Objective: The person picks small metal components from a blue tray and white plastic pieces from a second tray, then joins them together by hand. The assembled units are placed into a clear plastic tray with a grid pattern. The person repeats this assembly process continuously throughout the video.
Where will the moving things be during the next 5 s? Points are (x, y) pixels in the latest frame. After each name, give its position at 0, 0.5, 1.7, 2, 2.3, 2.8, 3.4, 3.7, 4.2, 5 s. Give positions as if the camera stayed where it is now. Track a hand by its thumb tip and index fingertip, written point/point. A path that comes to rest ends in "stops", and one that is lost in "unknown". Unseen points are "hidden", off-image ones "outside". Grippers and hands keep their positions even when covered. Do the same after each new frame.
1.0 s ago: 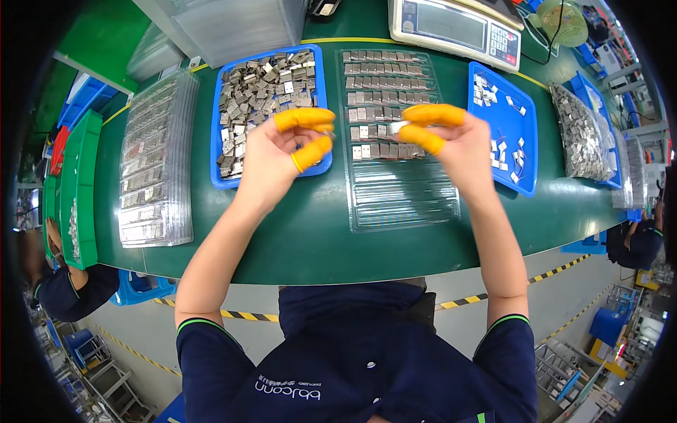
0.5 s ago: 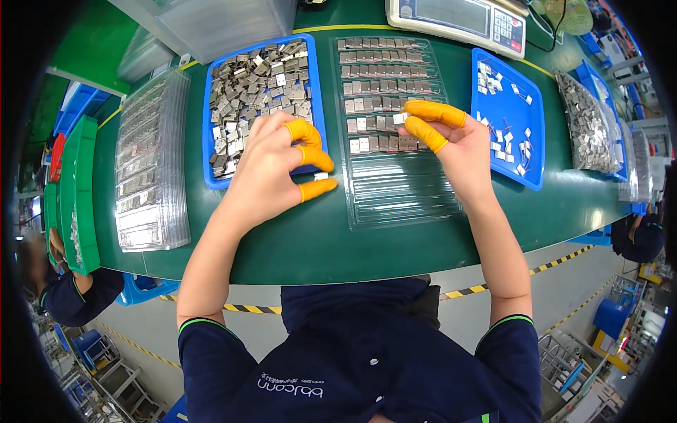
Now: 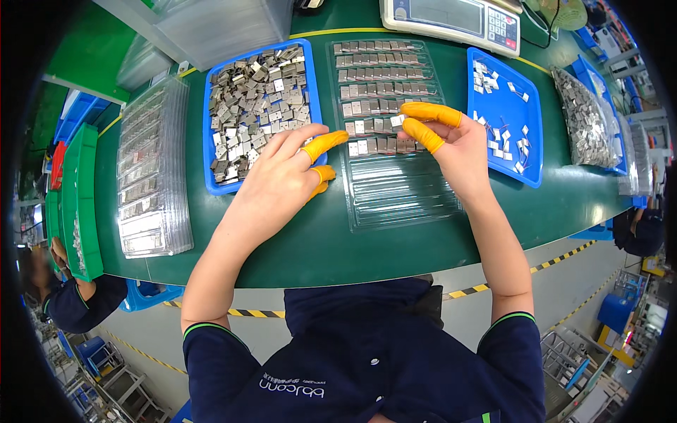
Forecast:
small metal shell: (329, 165) (337, 150) (356, 173) (359, 186) (357, 159) (421, 125) (423, 145) stops
white plastic piece with wires: (398, 121) (370, 148) (367, 175) (363, 187) hidden hidden hidden hidden hidden hidden
left hand: (316, 188)/(323, 173) (331, 160)/(329, 136) (344, 176)/(345, 163) (344, 183)/(349, 172) (348, 168)/(349, 154) (410, 144)/(401, 115) unknown
right hand: (409, 126)/(406, 108) (380, 156)/(379, 138) (373, 181)/(370, 162) (366, 192)/(362, 174) (369, 179)/(366, 156) (432, 143)/(431, 124) (443, 157)/(436, 143) (443, 147)/(441, 135) (472, 126)/(474, 111) (489, 109)/(493, 102)

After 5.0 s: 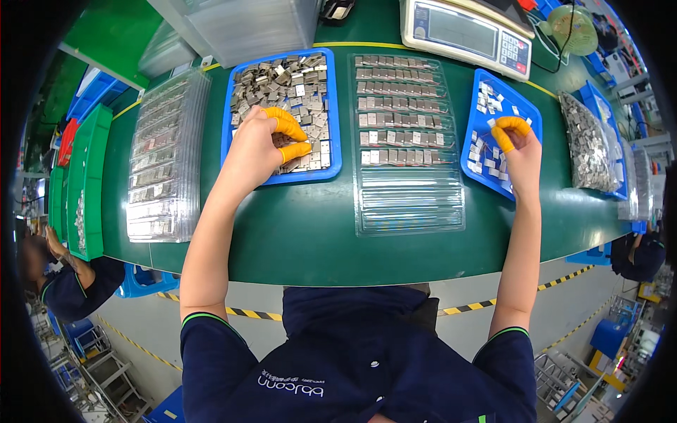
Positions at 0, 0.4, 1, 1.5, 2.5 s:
small metal shell: hidden (314, 128) (350, 156) (357, 151) (366, 181)
white plastic piece with wires: (492, 124) (448, 108) (362, 155) (370, 153) (371, 182)
left hand: (299, 144)/(294, 134) (310, 124)/(309, 107) (342, 159)/(344, 139) (351, 167)/(351, 140) (355, 185)/(359, 167)
right hand: (495, 129)/(499, 123) (455, 121)/(457, 101) (375, 163)/(373, 148) (381, 161)/(380, 146) (374, 187)/(370, 169)

